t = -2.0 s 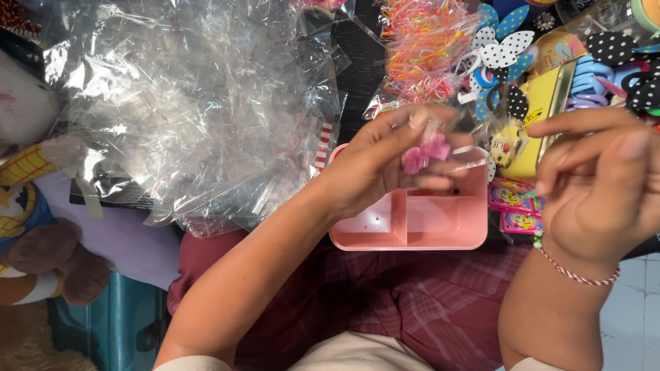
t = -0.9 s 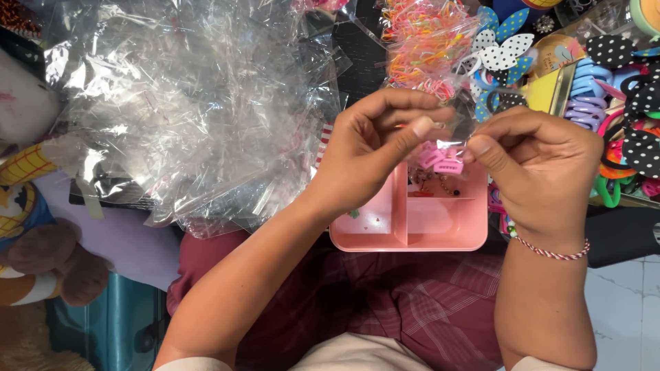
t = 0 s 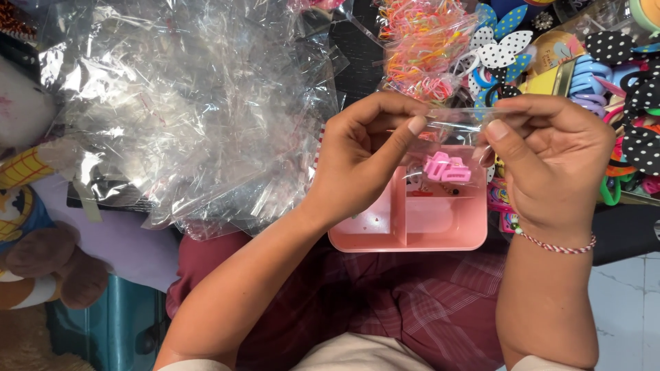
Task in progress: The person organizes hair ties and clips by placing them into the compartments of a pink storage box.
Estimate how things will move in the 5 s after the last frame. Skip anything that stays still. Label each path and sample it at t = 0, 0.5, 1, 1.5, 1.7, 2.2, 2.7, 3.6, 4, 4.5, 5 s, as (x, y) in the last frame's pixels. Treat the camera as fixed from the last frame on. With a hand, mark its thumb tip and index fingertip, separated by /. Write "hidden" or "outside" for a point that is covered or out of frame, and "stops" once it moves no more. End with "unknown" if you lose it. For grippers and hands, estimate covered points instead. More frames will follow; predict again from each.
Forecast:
small clear bag of light pink hair clips: (450, 157) (453, 170) (453, 172) (451, 170) (450, 165) (435, 166) (419, 159) (357, 39) (370, 5) outside (444, 116)
left hand: (422, 124)/(426, 119) (420, 129)/(435, 130) (419, 129)/(433, 131) (433, 140)/(430, 134) (426, 134)/(424, 124) (449, 160)/(430, 89) (413, 131)/(414, 133) (343, 5)/(348, 11) outside/(327, 5) outside (440, 99)/(450, 100)
right hand: (492, 122)/(497, 107) (502, 141)/(512, 141) (516, 143)/(506, 137) (514, 139)/(495, 131) (490, 132)/(501, 125) (469, 136)/(487, 127) (476, 129)/(492, 124) (476, 128)/(479, 129) (464, 155)/(461, 159) (496, 156)/(498, 159) (585, 162)/(531, 151)

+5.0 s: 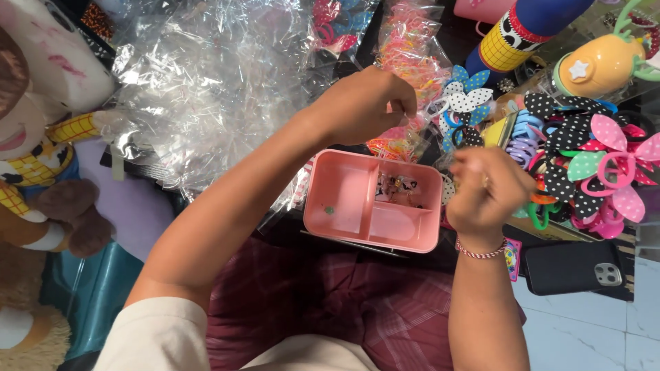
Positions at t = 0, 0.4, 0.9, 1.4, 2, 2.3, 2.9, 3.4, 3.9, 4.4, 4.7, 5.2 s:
small clear bag of light pink hair clips: (397, 126) (395, 145) (399, 152) hidden hidden hidden hidden (374, 152) stops
small empty clear plastic bag: hidden hidden hidden hidden hidden (237, 83) (232, 82) (281, 97) (292, 106) (271, 105) (286, 101) (307, 104)
left hand: (400, 116)/(408, 119) (402, 127)/(407, 130) (408, 149)/(416, 127) (251, 62)/(218, 29) (208, 99)/(182, 54) (173, 67)/(171, 64) (149, 44)/(150, 36) (147, 55)/(149, 43) (118, 97)/(160, 45) (189, 64)/(181, 31) (165, 37)/(148, 8) (157, 34)/(151, 18)
right hand: (478, 159)/(455, 157) (413, 172)/(415, 165) (424, 173)/(416, 169) (362, 152)/(369, 159) (272, 116)/(290, 72) (272, 89)/(286, 67) (292, 83)/(294, 85) (310, 86)/(315, 84) (315, 85)/(317, 82) (299, 90)/(295, 97) (321, 97)/(319, 103) (335, 107)/(346, 99)

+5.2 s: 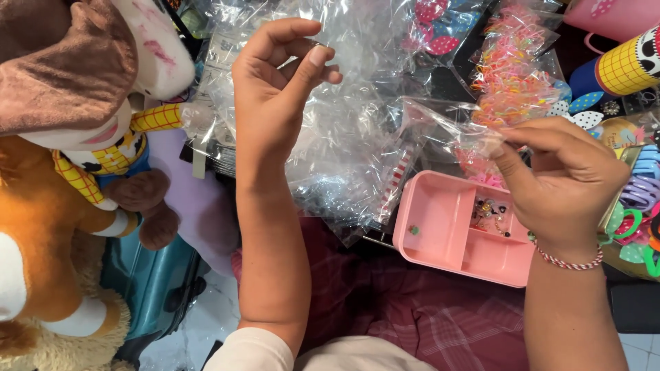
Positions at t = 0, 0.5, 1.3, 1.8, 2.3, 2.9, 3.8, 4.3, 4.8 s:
small empty clear plastic bag: (451, 132) (479, 145) (509, 155) (510, 152) (519, 161) (500, 223) (519, 171) (528, 153) (540, 153)
left hand: (323, 51)/(317, 30) (297, 57)/(302, 38) (498, 130)/(489, 144) (494, 119)/(487, 131) (521, 141)/(511, 145) (523, 198)/(526, 197) (497, 117)/(490, 126) (470, 99)/(470, 97) (433, 89)/(431, 86)
right hand: (489, 142)/(505, 134) (534, 142)/(543, 136) (528, 150)/(539, 147) (537, 145)/(544, 145) (540, 154)/(555, 156) (529, 205)/(541, 198) (588, 158)/(597, 170) (620, 146)/(632, 152) (630, 147)/(641, 148)

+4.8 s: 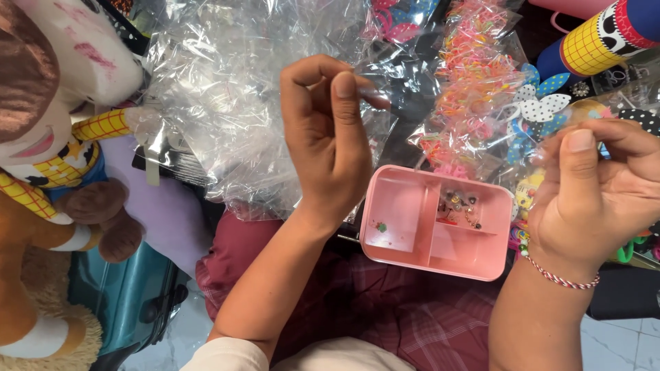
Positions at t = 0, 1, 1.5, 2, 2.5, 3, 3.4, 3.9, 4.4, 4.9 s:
small empty clear plastic bag: (480, 144) (540, 146) (502, 143) (502, 158) (478, 170) (529, 161) (536, 161) (543, 167) (571, 145) (520, 134)
left hand: (344, 82)/(346, 78) (289, 41)/(285, 51) (443, 130)/(445, 79) (459, 139)/(463, 124) (450, 134)/(451, 89) (451, 190)/(478, 126) (422, 179)/(449, 112) (412, 175)/(434, 131) (323, 60)/(318, 48) (405, 97)/(402, 37)
right hand: (580, 132)/(592, 133) (597, 118)/(598, 122) (578, 130)/(585, 130) (603, 130)/(570, 142) (539, 146)/(527, 146) (578, 138)/(564, 154) (590, 130)/(591, 140) (577, 137)/(586, 148) (627, 130)/(629, 144) (575, 135)/(544, 138)

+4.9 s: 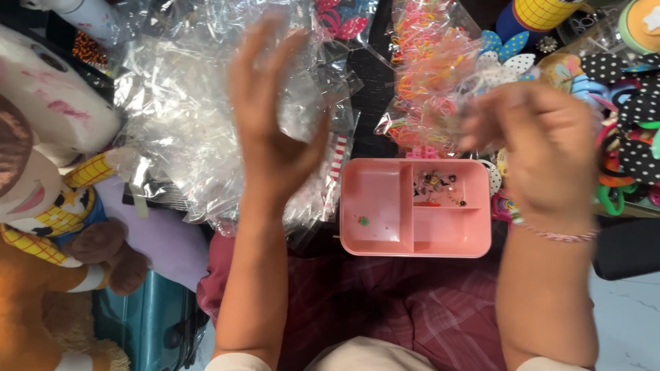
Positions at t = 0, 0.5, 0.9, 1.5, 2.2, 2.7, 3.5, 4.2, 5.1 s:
small empty clear plastic bag: (454, 103) (420, 129) (388, 116) (373, 100) (389, 108) (392, 117) (393, 114) (394, 115) (412, 136)
dark pink claw clip: hidden hidden hidden hidden (629, 170) hidden hidden outside outside
left hand: (331, 91)/(300, 35) (385, 105)/(410, 102) (386, 112)/(384, 107) (385, 116)/(377, 129) (398, 123)/(394, 129) (406, 126)/(404, 137) (408, 126)/(397, 138) (410, 129)/(399, 139) (420, 142)/(394, 161)
right hand: (502, 94)/(480, 103) (401, 149)/(402, 141) (548, 200)/(541, 181) (580, 174)/(584, 179) (604, 169)/(626, 175) unknown

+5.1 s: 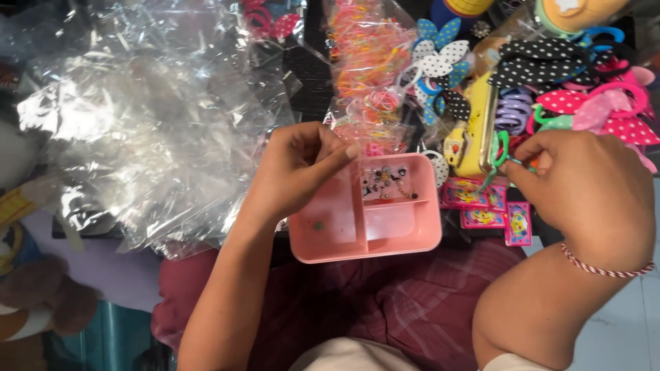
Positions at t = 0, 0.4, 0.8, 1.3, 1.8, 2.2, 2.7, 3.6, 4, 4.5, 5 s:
small empty clear plastic bag: (345, 139) (331, 133) (332, 141) (333, 148) (353, 169) (354, 148) (364, 144) (367, 165) (357, 150) (366, 182) (357, 176)
dark pink claw clip: (591, 158) (551, 163) (602, 149) (550, 181) (422, 132) hidden hidden hidden (468, 142) (429, 165) (407, 175)
light blue claw clip: hidden (516, 157) (549, 144) (500, 190) (440, 128) (413, 153) (406, 150) (440, 133) (476, 125) (403, 159) (386, 169)
left hand: (354, 145)/(330, 167) (335, 125)/(350, 153) (327, 124)/(352, 145) (341, 137)/(348, 142) (337, 136)/(354, 141) (331, 135)/(347, 137) (340, 142)/(353, 137) (334, 134)/(363, 140) (350, 142)/(347, 159) (377, 183)/(370, 180) (382, 189)/(369, 177)
right hand: (509, 167)/(521, 163) (507, 164)/(523, 159) (536, 145)/(556, 134) (502, 197)/(514, 169) (447, 121)/(428, 116) (406, 118)/(389, 140) (361, 135)/(380, 128) (391, 116)/(398, 123) (467, 126)/(477, 109) (401, 175)/(402, 143) (390, 179)/(379, 156)

